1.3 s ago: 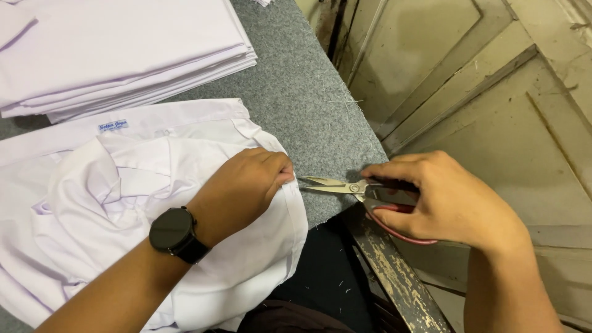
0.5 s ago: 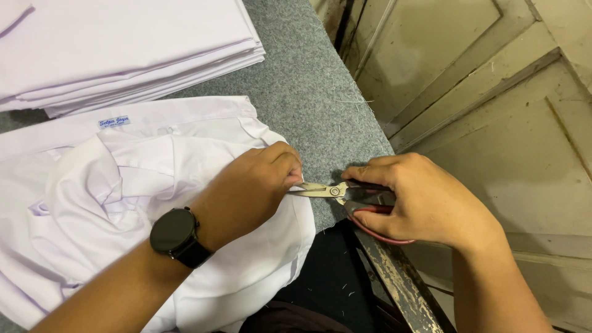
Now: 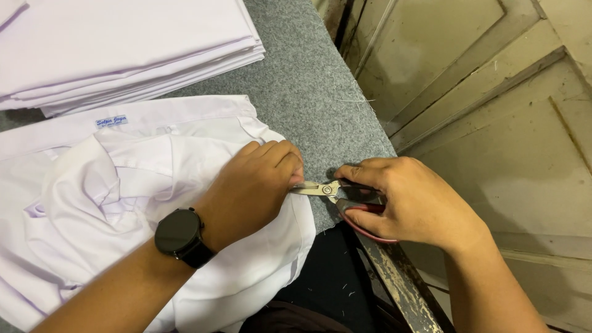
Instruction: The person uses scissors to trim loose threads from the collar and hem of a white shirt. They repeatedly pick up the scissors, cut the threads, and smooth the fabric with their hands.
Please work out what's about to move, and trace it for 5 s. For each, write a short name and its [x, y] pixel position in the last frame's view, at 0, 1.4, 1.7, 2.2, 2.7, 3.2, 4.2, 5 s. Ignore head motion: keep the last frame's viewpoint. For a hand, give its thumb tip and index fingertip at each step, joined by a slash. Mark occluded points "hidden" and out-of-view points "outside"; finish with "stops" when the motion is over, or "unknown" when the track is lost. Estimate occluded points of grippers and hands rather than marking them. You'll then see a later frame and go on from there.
red-handled scissors: [338, 191] [346, 155] stops
white collared shirt: [150, 209] [141, 217] [141, 217] [141, 217] [130, 217] [121, 212] [140, 225] [140, 223]
left hand: [290, 169]/[290, 183] [320, 169]/[325, 186] [313, 242]/[316, 212] [159, 150]/[186, 130] [202, 133]/[186, 85] [171, 114]/[152, 82] [48, 201]/[13, 166] [158, 182]/[149, 155]
right hand: [347, 214]/[332, 176] [325, 181]/[328, 176] [402, 131]/[417, 160] [285, 128]/[279, 123] [256, 116]/[258, 114] [238, 91]/[245, 92] [245, 153]/[242, 129] [171, 167]/[161, 151]

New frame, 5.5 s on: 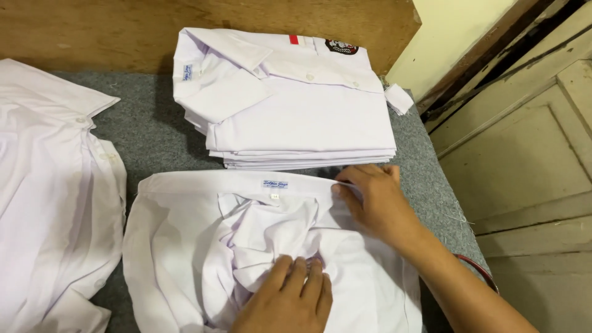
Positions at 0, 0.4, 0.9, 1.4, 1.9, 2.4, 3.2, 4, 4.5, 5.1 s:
red-handled scissors: [470, 265] [470, 265] [470, 265] [470, 265] [470, 265] [470, 265] [470, 265] [470, 265] [463, 259] [395, 137]
white collared shirt: [273, 264] [312, 254] [297, 269] [298, 272] [293, 273] [293, 287] [295, 261] [303, 263] [315, 249] [311, 238]
left hand: [320, 286]/[321, 275] [214, 206]/[163, 209] [162, 220]/[182, 209] [196, 264]/[196, 240] [152, 245]/[173, 235] [284, 243]/[286, 232] [308, 243]/[295, 207] [310, 246]/[296, 206] [234, 199]/[230, 200] [235, 197]/[227, 210]
right hand: [337, 188]/[338, 190] [400, 152]/[399, 152] [306, 284]/[279, 266] outside/[314, 293] [300, 310]/[266, 305] [321, 225]/[320, 209] [311, 213]/[306, 201] [476, 212]/[488, 182] [459, 302]/[467, 246] [393, 169]/[401, 133]

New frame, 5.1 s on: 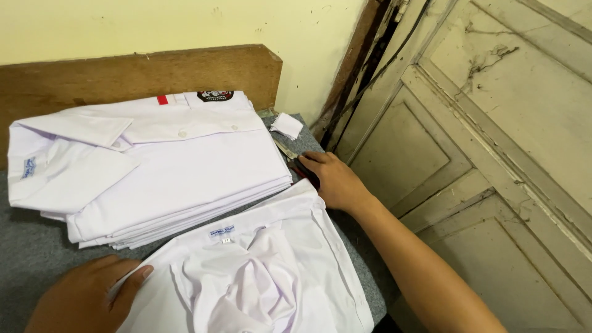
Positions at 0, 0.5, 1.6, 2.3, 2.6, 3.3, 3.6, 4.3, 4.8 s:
white collared shirt: [245, 282] [233, 297] [209, 286] [213, 321] [220, 312] outside outside outside outside
left hand: [144, 272]/[139, 289] [134, 279]/[136, 280] outside/[94, 314] outside outside outside outside [286, 321]/[277, 282] [278, 315]/[253, 258]
right hand: [302, 190]/[300, 156] [307, 221]/[304, 193] [291, 307]/[312, 214] [353, 254]/[375, 189] [377, 285]/[403, 214] [388, 288]/[411, 241] [390, 303]/[408, 265] [306, 311]/[294, 305] [277, 293]/[276, 284]

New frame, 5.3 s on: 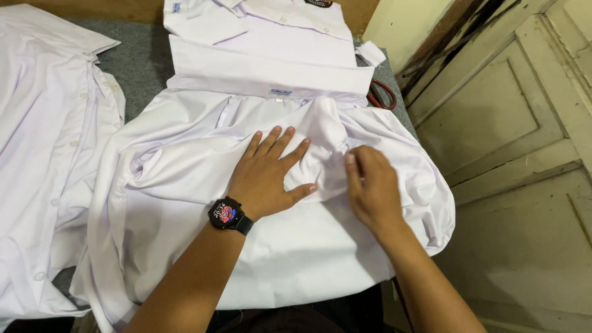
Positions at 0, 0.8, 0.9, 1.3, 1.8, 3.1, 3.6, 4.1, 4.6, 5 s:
white collared shirt: [268, 194] [266, 198] [267, 196] [259, 192] [279, 185] [289, 198] [300, 195] [293, 191] [286, 187] [296, 180]
left hand: [315, 186]/[307, 142] [298, 162]/[305, 146] [298, 163]/[304, 147] [298, 164]/[304, 147] [316, 129]/[290, 105] [344, 225]/[352, 188] [347, 220]/[330, 181] [295, 192]/[294, 177] [408, 154]/[401, 151] [383, 112]/[384, 122]
right hand: [349, 155]/[348, 160] [309, 188]/[303, 182] [308, 187]/[303, 184] [319, 219]/[327, 228] [339, 279]/[336, 310] [432, 229]/[424, 216] [466, 235]/[456, 257] [448, 234]/[435, 233] [445, 235]/[432, 235] [445, 276]/[439, 255]

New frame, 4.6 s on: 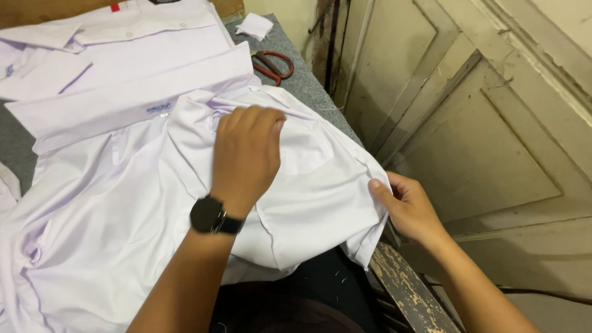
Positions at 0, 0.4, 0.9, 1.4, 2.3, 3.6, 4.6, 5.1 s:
white collared shirt: [194, 199] [201, 188] [204, 178] [196, 191] [188, 189] [181, 200] [178, 203] [169, 194]
left hand: [282, 121]/[281, 120] [271, 83]/[280, 92] [292, 77]/[285, 46] [194, 170]/[184, 183] [286, 222]/[259, 172] [282, 262]/[239, 169] [284, 258]/[240, 169] [223, 218]/[229, 198]
right hand: [370, 181]/[361, 184] [382, 220]/[373, 202] [390, 195]/[379, 199] [396, 176]/[395, 207] [374, 161]/[392, 189] [260, 222]/[263, 222] [273, 202]/[277, 211] [416, 122]/[420, 128]

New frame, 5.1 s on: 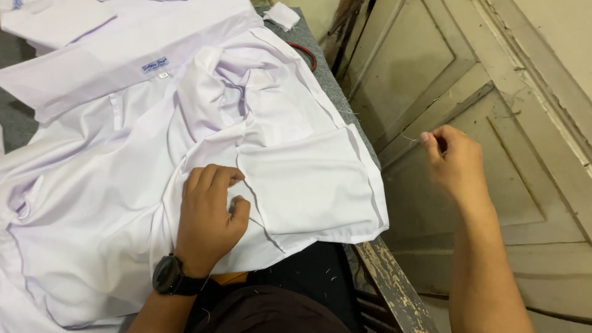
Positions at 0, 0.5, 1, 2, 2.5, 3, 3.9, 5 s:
left hand: [236, 199]/[245, 180] [270, 211]/[258, 176] [265, 218]/[258, 173] [258, 198]/[261, 197] [250, 201]/[254, 194] [257, 192]/[255, 197] [256, 203]/[258, 196] [249, 193]/[255, 200]
right hand: [428, 135]/[430, 140] [305, 190]/[311, 188] [267, 198]/[267, 197] [307, 188]/[304, 180] [406, 133]/[408, 146] [300, 202]/[289, 187] [282, 208]/[268, 208] [316, 60]/[303, 56]

